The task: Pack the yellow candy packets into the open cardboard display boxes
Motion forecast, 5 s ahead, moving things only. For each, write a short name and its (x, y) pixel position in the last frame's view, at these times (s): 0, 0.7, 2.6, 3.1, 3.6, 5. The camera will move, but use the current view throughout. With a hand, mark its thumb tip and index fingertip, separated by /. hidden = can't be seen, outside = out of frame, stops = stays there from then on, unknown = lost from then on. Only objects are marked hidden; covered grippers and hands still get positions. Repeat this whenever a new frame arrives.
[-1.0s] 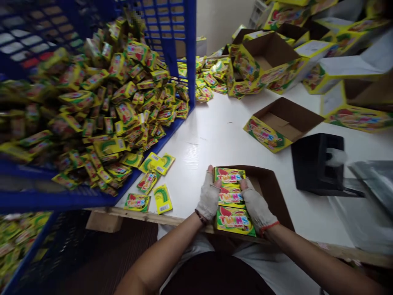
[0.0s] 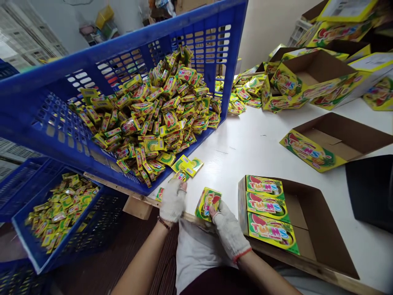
yellow candy packet: (196, 206) (203, 219) hidden hidden hidden hidden
yellow candy packet: (181, 178) (200, 210) (308, 248) stops
yellow candy packet: (195, 166) (195, 166) (195, 166) (199, 164) (235, 165) (288, 214)
left hand: (186, 187)/(185, 188) (199, 200)/(203, 201) (252, 241)/(280, 234) (210, 183)/(209, 173) (230, 167)/(234, 168) (188, 173)/(182, 168)

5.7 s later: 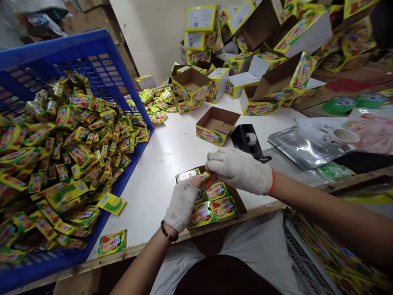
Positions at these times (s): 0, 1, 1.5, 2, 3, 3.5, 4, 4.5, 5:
blue plastic crate of candy packets: (61, 156) (61, 156) (61, 156) (61, 156) outside outside outside (45, 159) (45, 159)
yellow candy packet: hidden hidden hidden hidden hidden hidden hidden (152, 213) (194, 180)
left hand: (198, 176)/(205, 184) (208, 197)/(196, 179) (194, 195)/(186, 180) (101, 242)/(102, 232) (130, 229)/(127, 218) unknown
right hand: (213, 171)/(208, 170) (209, 175)/(207, 175) (212, 181)/(208, 183) unknown

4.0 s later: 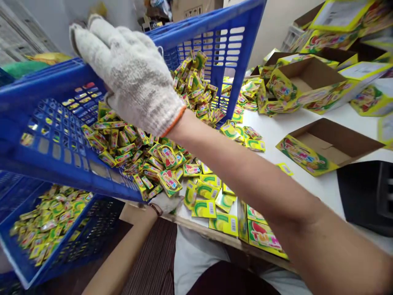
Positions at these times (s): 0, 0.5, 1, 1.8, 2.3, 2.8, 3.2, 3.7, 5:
blue plastic crate of candy packets: (129, 115) (155, 118) stops
yellow candy packet: hidden (210, 201) (304, 206) (295, 220) (302, 227) (302, 227) (302, 227) (302, 227) hidden
yellow candy packet: hidden hidden (242, 236) (232, 203) (303, 208) (335, 215) (314, 205) (293, 206) (296, 206)
yellow candy packet: hidden hidden hidden hidden hidden hidden (235, 202) (235, 202) (326, 251)
left hand: (183, 194)/(179, 193) (211, 207)/(209, 195) (271, 200)/(258, 209) (225, 207)/(219, 204) (293, 207)/(278, 197) (309, 194)/(310, 199) (299, 241)/(283, 208) (299, 244)/(279, 208) (232, 204)/(232, 192)
right hand: (113, 74)/(145, 80) (280, 165)/(265, 157) (315, 205)/(301, 201) (305, 227)/(291, 214) (303, 217)/(284, 203) (348, 205)/(330, 195) (316, 199)/(308, 197) (300, 203)/(292, 201) (348, 254)/(331, 246)

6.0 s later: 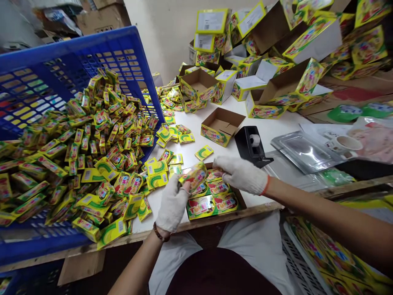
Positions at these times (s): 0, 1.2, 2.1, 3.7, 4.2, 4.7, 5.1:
yellow candy packet: (195, 177) (216, 186) (221, 187) hidden hidden hidden hidden
yellow candy packet: (157, 180) hidden (217, 167) hidden hidden hidden hidden
yellow candy packet: (175, 171) (175, 171) (175, 171) (171, 168) (214, 172) (225, 200) (224, 202)
yellow candy packet: hidden hidden hidden hidden (158, 164) (161, 164) (179, 160)
right hand: (219, 179)/(213, 177) (219, 184)/(213, 180) (225, 163)/(220, 164) (218, 178)/(213, 172) (218, 174)/(208, 169) (225, 199)/(220, 195) (230, 203)/(220, 198)

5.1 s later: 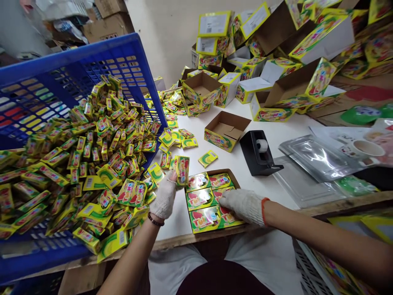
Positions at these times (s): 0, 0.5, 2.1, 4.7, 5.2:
yellow candy packet: (181, 170) (217, 177) (227, 194) hidden hidden
yellow candy packet: (156, 173) (156, 173) (179, 159) hidden hidden
left hand: (179, 171)/(182, 169) (214, 183)/(214, 187) (184, 169)/(183, 174) unknown
right hand: (237, 214)/(225, 208) (221, 177)/(215, 173) (210, 168)/(209, 163) unknown

